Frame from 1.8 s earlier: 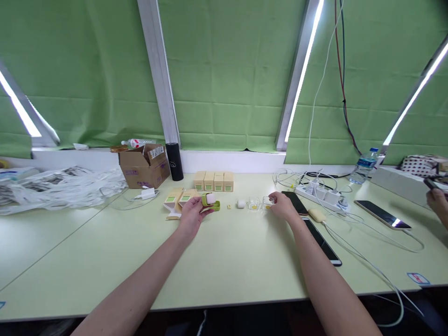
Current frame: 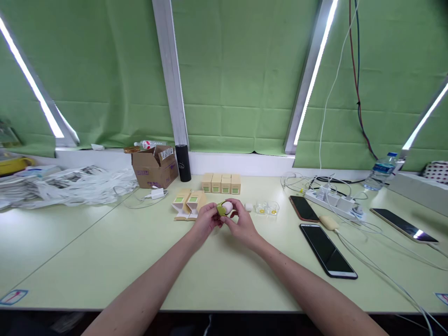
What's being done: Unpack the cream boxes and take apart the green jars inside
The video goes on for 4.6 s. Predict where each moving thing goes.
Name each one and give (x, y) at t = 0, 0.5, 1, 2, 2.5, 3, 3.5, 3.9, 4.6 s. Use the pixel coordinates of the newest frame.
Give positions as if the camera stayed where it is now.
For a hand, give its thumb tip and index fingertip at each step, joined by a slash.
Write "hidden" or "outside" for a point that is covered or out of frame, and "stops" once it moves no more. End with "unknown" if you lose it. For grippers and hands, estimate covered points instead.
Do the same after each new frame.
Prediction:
green jar shell: (221, 210) (228, 208) (230, 209) (226, 210) (225, 210) (225, 211) (224, 210) (224, 211) (228, 208)
left hand: (223, 208)/(219, 212) (226, 206)/(224, 202) (228, 209)/(228, 200) (227, 204)/(226, 215) (231, 211)/(231, 203) (227, 211)/(233, 206) (225, 211)/(232, 208) (225, 210)/(231, 208) (234, 212)/(233, 204)
right hand: (223, 218)/(225, 203) (230, 214)/(234, 204) (230, 216)/(235, 199) (234, 216)/(226, 207) (235, 215)/(230, 205) (235, 216)/(228, 207) (234, 214)/(227, 206) (233, 214)/(227, 206) (236, 207)/(234, 204)

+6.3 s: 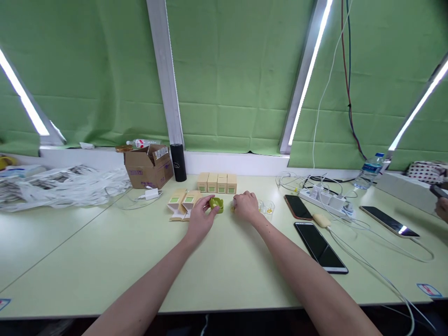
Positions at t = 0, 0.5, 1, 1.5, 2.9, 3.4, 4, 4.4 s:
green jar shell: (216, 203) (217, 202) (221, 200) (224, 204) (230, 210) stops
small yellow plastic clip: hidden hidden hidden (228, 204) (224, 208) (222, 211) (222, 213) (224, 209)
left hand: (218, 206)/(215, 197) (219, 206)/(215, 195) (221, 204)/(217, 197) (220, 202)/(226, 207) (224, 211)/(225, 208) (226, 211)/(222, 213) (227, 213)/(222, 216) (226, 212)/(224, 203)
right hand: (239, 208)/(237, 207) (243, 206)/(236, 194) (231, 216)/(229, 202) (227, 218)/(229, 198) (231, 217)/(229, 203) (229, 218)/(229, 203) (229, 219)/(228, 206) (231, 217)/(228, 203)

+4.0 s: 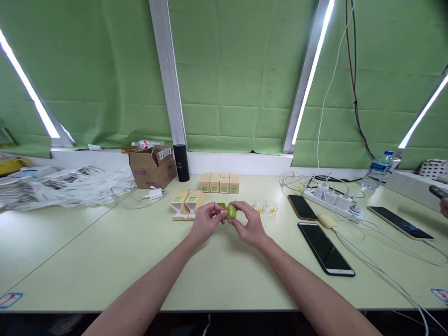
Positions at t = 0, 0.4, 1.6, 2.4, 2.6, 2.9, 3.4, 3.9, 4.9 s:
green jar shell: (231, 212) (231, 209) (227, 213) (228, 215) (228, 215) (228, 214) (227, 211) (224, 208) (207, 198)
small yellow plastic clip: (224, 213) (226, 209) hidden hidden hidden hidden (230, 212) (229, 210) (235, 214)
left hand: (229, 213)/(223, 216) (228, 211)/(226, 203) (226, 218)/(230, 208) (228, 219)/(233, 208) (227, 219)/(233, 208) (228, 217)/(233, 207) (227, 216)/(231, 205) (225, 213)/(228, 203) (203, 198)/(209, 200)
right hand: (231, 219)/(230, 206) (233, 216)/(230, 202) (236, 212)/(228, 212) (235, 211)/(230, 213) (235, 211)/(230, 215) (234, 211)/(230, 216) (235, 212)/(230, 216) (234, 214)/(229, 218) (240, 219)/(237, 220)

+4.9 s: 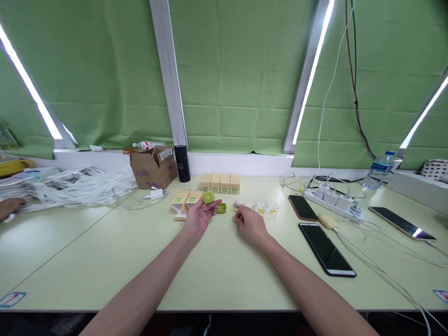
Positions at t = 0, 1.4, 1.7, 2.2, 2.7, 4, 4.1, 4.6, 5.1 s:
small yellow plastic clip: (236, 214) hidden hidden hidden hidden hidden hidden hidden (228, 205)
left hand: (204, 198)/(209, 200) (219, 214)/(222, 201) (215, 210)/(219, 203) (216, 210)/(219, 204) (237, 204)/(238, 196) (235, 213)/(234, 207) (235, 211)/(234, 208) (232, 206)/(231, 203) (211, 202)/(213, 198)
right hand: (240, 219)/(237, 220) (236, 209)/(234, 210) (233, 206)/(230, 207) (229, 206)/(227, 205) (248, 209)/(246, 203) (257, 207)/(257, 195) (261, 209)/(260, 195) (268, 215)/(260, 200) (264, 207)/(260, 197)

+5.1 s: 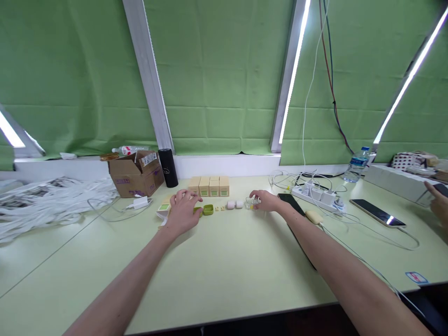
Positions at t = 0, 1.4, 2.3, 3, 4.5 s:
right hand: (255, 208)/(251, 199) (222, 220)/(217, 216) (211, 228)/(210, 221) (212, 227)/(210, 224) (230, 190)/(226, 185)

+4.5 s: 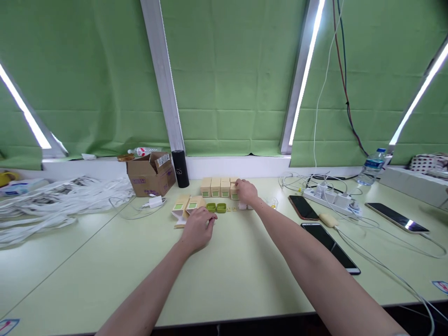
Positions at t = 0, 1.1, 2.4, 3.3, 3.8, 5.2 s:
small tan cream box: (235, 189) (233, 224) (237, 221) (231, 217) (235, 215) (235, 218)
left hand: (212, 219)/(217, 221) (217, 222)/(226, 216) (218, 225)/(225, 220) (232, 226)/(228, 212) (227, 223)/(234, 207) (231, 228)/(233, 211)
right hand: (240, 191)/(237, 186) (238, 236)/(238, 215) (250, 225)/(246, 212) (238, 226)/(239, 208) (240, 223)/(240, 200) (253, 211)/(255, 197)

